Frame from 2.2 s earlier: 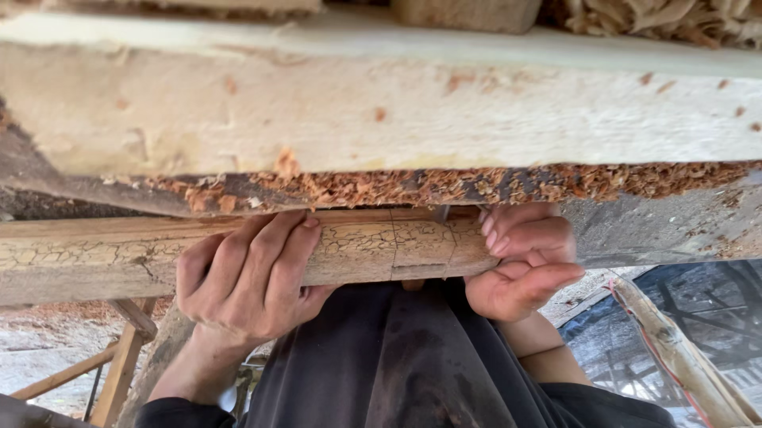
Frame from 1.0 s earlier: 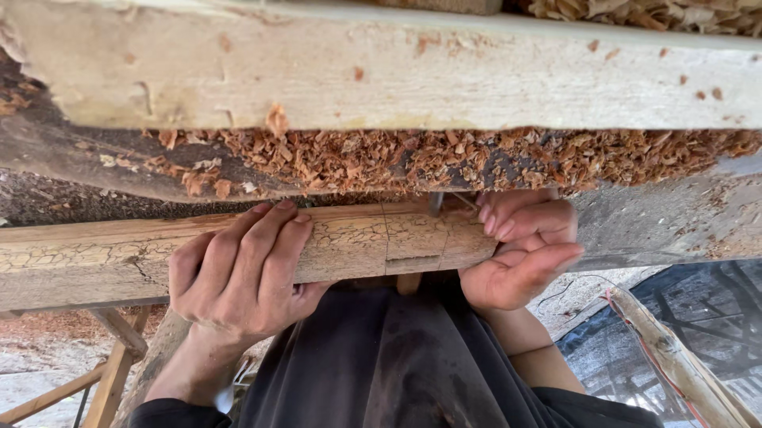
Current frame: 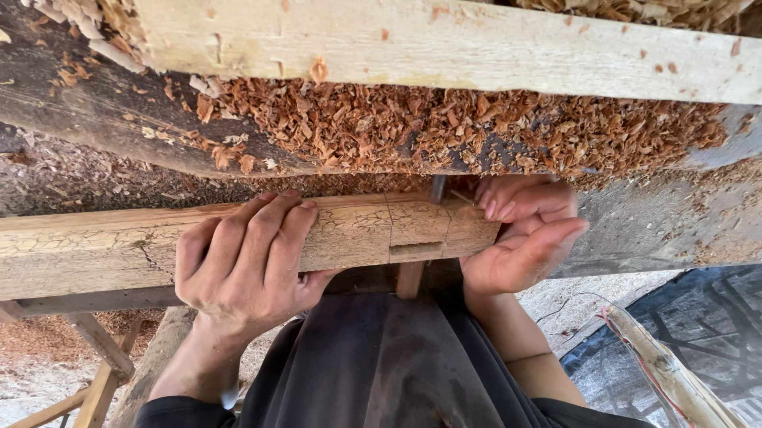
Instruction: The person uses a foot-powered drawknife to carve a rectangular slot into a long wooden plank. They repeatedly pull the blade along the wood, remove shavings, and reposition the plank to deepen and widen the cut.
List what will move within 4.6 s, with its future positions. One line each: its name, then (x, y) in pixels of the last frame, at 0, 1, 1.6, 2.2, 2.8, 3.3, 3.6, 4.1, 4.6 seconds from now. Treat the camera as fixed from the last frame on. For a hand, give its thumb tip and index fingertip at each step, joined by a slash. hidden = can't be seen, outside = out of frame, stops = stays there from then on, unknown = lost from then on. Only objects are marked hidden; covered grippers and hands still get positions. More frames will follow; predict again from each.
long wooden plank with slot: (329, 233) (341, 251) (340, 245) (340, 243) (339, 239) (342, 244) (349, 248) stops
left hand: (336, 231)/(303, 201) (335, 259)/(314, 219) (351, 253)/(313, 216) (354, 249)/(314, 212) (349, 245)/(312, 204) (346, 254)/(318, 207) (344, 260)/(322, 217) (351, 258)/(325, 217) (357, 255)/(325, 211)
right hand: (584, 235)/(519, 206) (569, 249)/(511, 235) (574, 254)/(512, 236) (582, 248)/(521, 224) (590, 243)/(533, 219) (574, 228)/(518, 219) (572, 247)/(515, 232) (581, 249)/(523, 230) (594, 255)/(529, 233)

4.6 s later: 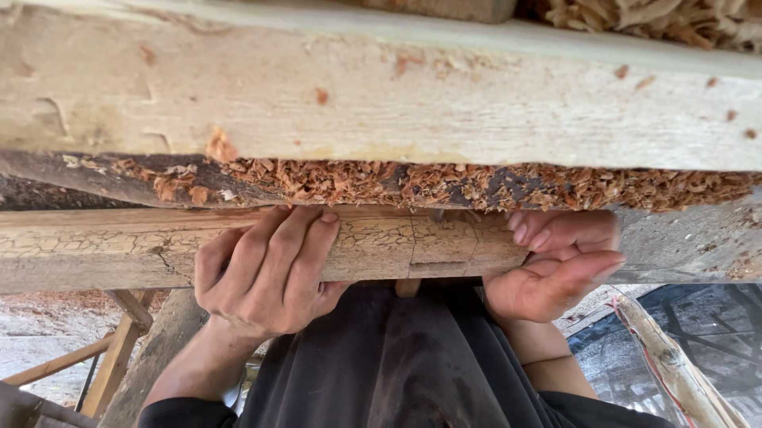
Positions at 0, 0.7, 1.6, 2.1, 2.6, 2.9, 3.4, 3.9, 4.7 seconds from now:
long wooden plank with slot: (350, 245) (352, 226) (366, 243) (366, 245) (368, 241) (367, 237) (371, 246) (375, 244) (377, 251)
left hand: (355, 259)/(323, 210) (336, 242)/(325, 192) (364, 249)/(340, 208) (361, 261)/(342, 209) (364, 259)/(341, 206) (362, 249)/(340, 200) (367, 263)/(346, 209) (371, 265)/(350, 209) (372, 266)/(351, 216)
right hand: (618, 277)/(547, 242) (623, 224)/(558, 205) (612, 259)/(547, 240) (623, 257)/(556, 235) (638, 262)/(564, 233) (643, 261)/(566, 230) (623, 261)/(559, 238) (639, 265)/(569, 237) (640, 257)/(569, 233)

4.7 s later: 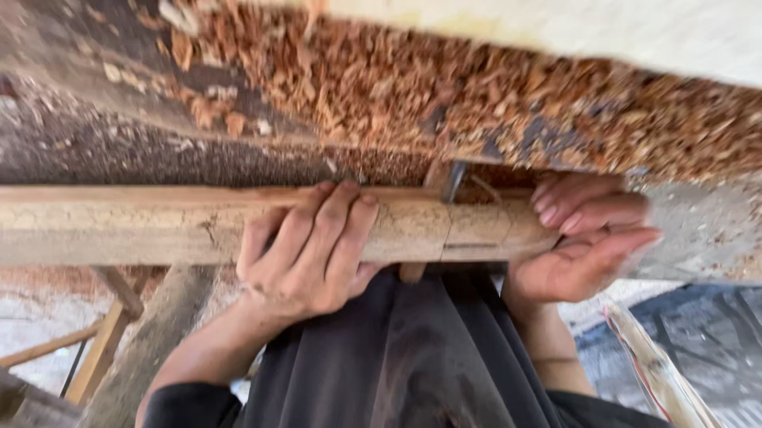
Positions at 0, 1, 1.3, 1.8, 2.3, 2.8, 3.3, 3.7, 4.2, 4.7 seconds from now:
long wooden plank with slot: (386, 228) (388, 212) (386, 210) (387, 204) (380, 224) (379, 207) (361, 227) (363, 224) (364, 213) (353, 216)
left hand: (380, 241)/(362, 190) (375, 223)/(359, 169) (389, 221)/(352, 171) (388, 234)/(356, 174) (377, 232)/(357, 177) (360, 223)/(343, 166) (357, 228)/(336, 169) (355, 244)/(338, 179) (348, 236)/(331, 173) (356, 237)/(330, 165)
right hand: (647, 245)/(576, 220) (663, 243)/(597, 197) (650, 217)/(592, 185) (646, 211)/(590, 192) (632, 226)/(587, 195) (639, 223)/(591, 193) (630, 201)/(705, 173) (634, 243)/(564, 230) (644, 234)/(585, 212) (647, 229)/(572, 215)

